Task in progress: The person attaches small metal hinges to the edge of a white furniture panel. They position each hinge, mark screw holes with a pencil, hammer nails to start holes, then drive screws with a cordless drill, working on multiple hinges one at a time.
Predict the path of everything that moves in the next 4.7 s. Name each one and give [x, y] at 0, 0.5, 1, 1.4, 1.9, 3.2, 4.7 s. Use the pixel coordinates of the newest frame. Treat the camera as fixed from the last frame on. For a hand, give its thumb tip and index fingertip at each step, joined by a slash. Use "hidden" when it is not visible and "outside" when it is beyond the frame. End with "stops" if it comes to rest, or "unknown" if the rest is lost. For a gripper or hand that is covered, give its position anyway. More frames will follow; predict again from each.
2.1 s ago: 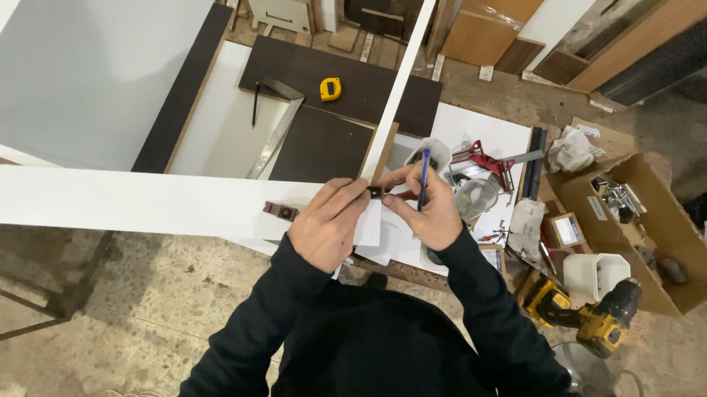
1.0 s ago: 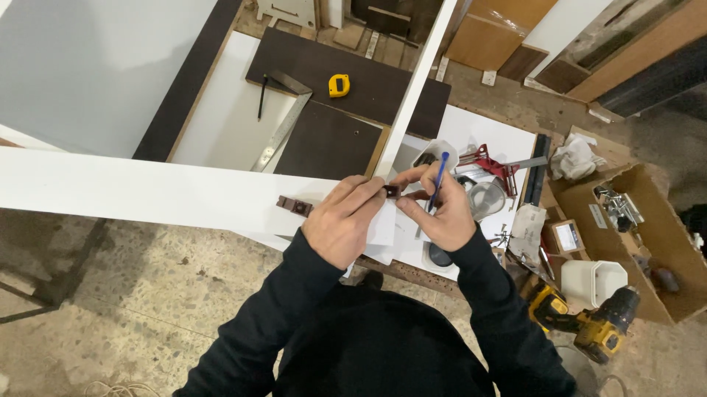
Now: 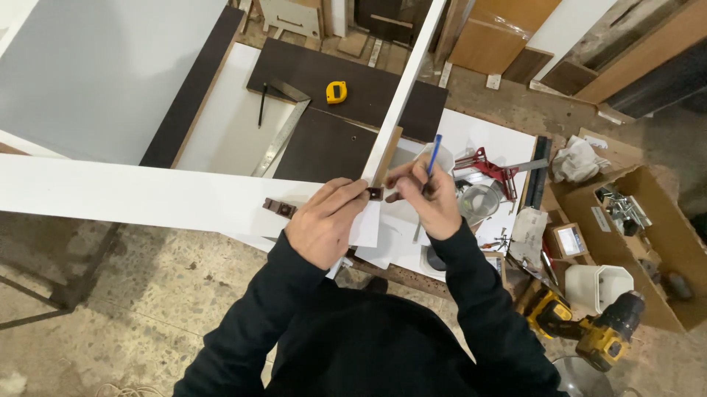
blue ballpoint pen: [431, 163] [446, 171] [398, 169] [394, 169] [391, 172] [389, 167] [405, 169]
right hand: [402, 182]/[421, 184] [428, 168]/[418, 177] [379, 180]/[383, 177] [373, 181]/[379, 176] [372, 183]/[375, 178] [368, 180]/[375, 173] [381, 181]/[384, 177]

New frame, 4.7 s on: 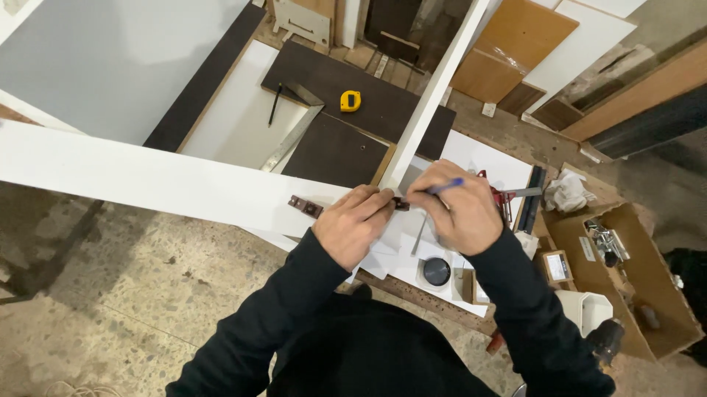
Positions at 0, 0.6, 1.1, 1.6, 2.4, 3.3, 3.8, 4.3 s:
small dark brown hinge: [400, 204] [400, 198] [399, 188] [396, 189] [397, 194] [399, 198] [415, 199] [457, 213]
small dark brown hinge: [306, 206] [306, 206] [306, 206] [306, 206] [306, 206] [306, 206] [314, 218] [371, 260]
blue ballpoint pen: [437, 189] [484, 201] [450, 171] [414, 150] [422, 160] [454, 192] [468, 202] [516, 224]
left hand: [378, 225]/[390, 203] [381, 225]/[389, 201] [382, 225]/[390, 201] [383, 226]/[389, 202] [384, 230]/[389, 207] [383, 234]/[391, 206] [320, 230]/[330, 201] [357, 259]/[372, 240]
right hand: [413, 197]/[416, 193] [479, 207]/[464, 204] [437, 207]/[434, 206] [415, 203]/[410, 189] [425, 205]/[417, 193] [455, 222]/[457, 218] [430, 217]/[460, 218] [465, 228]/[500, 235]

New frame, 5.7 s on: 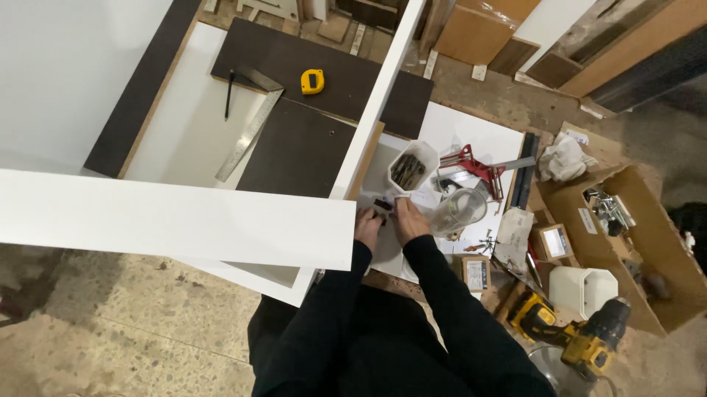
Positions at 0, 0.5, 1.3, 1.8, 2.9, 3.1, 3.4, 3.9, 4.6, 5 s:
blue ballpoint pen: hidden [410, 222] [414, 208] stops
long narrow white panel: [171, 219] [171, 219] [171, 219] [171, 219] [171, 219] [171, 219] [148, 185] [138, 188] [128, 192] [125, 195]
wooden-handled hammer: [509, 300] [509, 300] [520, 287] [542, 245] [577, 307] [475, 315] [411, 242] [411, 249] stops
steel center punch: hidden hidden hidden hidden [493, 271] [386, 298] [286, 213] [342, 189] [346, 187] [347, 188]
left hand: [369, 227]/[377, 211] [387, 271]/[391, 260] [395, 304]/[399, 294] [372, 302]/[376, 290] [470, 349]/[474, 309] [381, 338]/[385, 321] [290, 229]/[294, 224] [339, 203]/[346, 192] stops
right hand: [390, 215]/[398, 205] [412, 242]/[427, 233] [498, 300]/[524, 304] [523, 254]/[535, 259] [487, 303]/[505, 307] [396, 317]/[420, 329] [373, 254]/[386, 273] [359, 253]/[380, 266] stops

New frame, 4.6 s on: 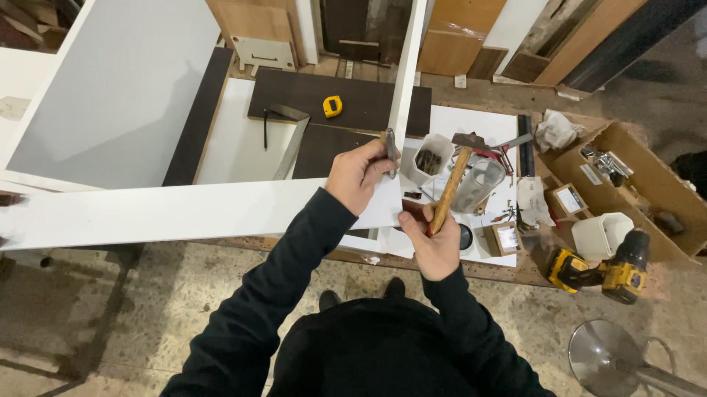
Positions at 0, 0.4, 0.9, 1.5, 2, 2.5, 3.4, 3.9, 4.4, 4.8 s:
wooden-handled hammer: [451, 187] [451, 186] [450, 186] [449, 186] [474, 167] [455, 169] [495, 172] [436, 194] [423, 193] [422, 193]
steel center punch: [391, 151] [392, 152] [392, 152] [394, 151] [401, 156] [397, 157] [382, 145] [389, 181] [391, 188] [391, 191]
left hand: [390, 163]/[394, 156] [390, 164]/[394, 155] [390, 163]/[394, 156] [392, 164]/[394, 157] [395, 169]/[393, 161] [391, 169]/[395, 157] [379, 161]/[386, 152] [386, 195]/[392, 186] [389, 200]/[391, 194] [387, 203]/[391, 197]
right hand: [404, 215]/[425, 223] [405, 215]/[424, 223] [405, 215]/[425, 222] [405, 215]/[425, 222] [462, 200]/[453, 193] [481, 208]/[467, 151] [495, 211]/[503, 178] [429, 226]/[438, 198] [415, 223]/[423, 197] [415, 222]/[423, 196]

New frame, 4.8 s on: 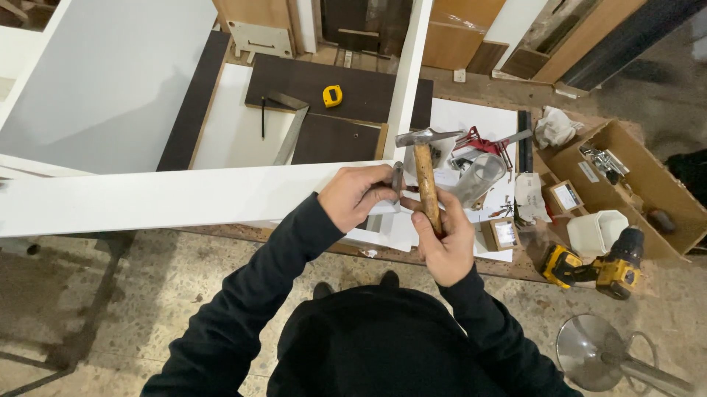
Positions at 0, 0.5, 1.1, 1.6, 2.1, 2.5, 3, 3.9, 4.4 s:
wooden-handled hammer: [428, 184] [425, 184] [495, 180] [457, 192] [511, 241] [508, 285] [541, 240] [525, 236] [525, 236]
steel center punch: [397, 181] [396, 182] [398, 184] [398, 185] [371, 152] [389, 163] [436, 230] [420, 213] [420, 213]
yellow and black cordless drill: [602, 268] [602, 268] [602, 268] [602, 268] [602, 268] [602, 268] [602, 268] [624, 256] [684, 272]
left hand: [392, 194]/[396, 187] [392, 194]/[398, 187] [388, 193]/[393, 185] [386, 197]/[394, 186] [374, 167]/[383, 161] [389, 178]/[395, 174] [436, 238]/[428, 239] [447, 230]/[449, 228] [503, 256]/[500, 251]
right hand: [419, 213]/[427, 188] [418, 214]/[427, 189] [506, 219]/[519, 173] [497, 240]/[494, 190] [504, 260]/[511, 254] [498, 302]/[507, 302] [520, 250]/[534, 248] [562, 269]/[590, 260] [624, 276]/[635, 270]

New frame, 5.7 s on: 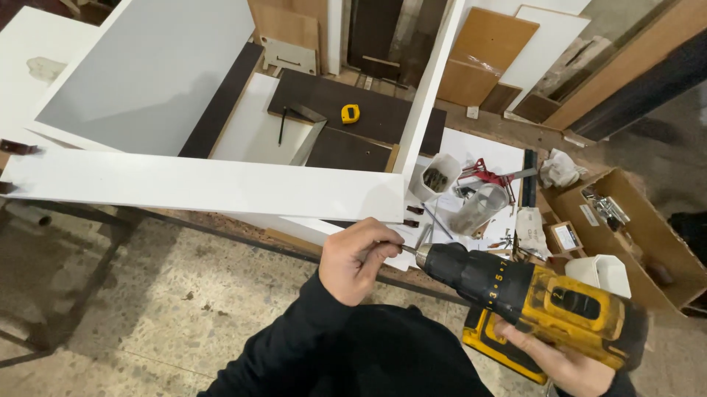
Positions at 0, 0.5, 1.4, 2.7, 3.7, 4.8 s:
long narrow white panel: [201, 185] [201, 185] [201, 185] [219, 182] stops
yellow and black cordless drill: [536, 303] [526, 196] [468, 171] stops
small screw: [398, 245] [411, 206] [396, 198] hidden hidden hidden
left hand: [391, 245]/[396, 242] [410, 213]/[411, 206] [400, 213]/[404, 201] [375, 233]/[375, 165] stops
right hand: [511, 331]/[521, 293] [514, 249]/[503, 201] [454, 216]/[464, 181] [467, 220]/[467, 181] [469, 220]/[467, 180] [474, 217]/[473, 184]

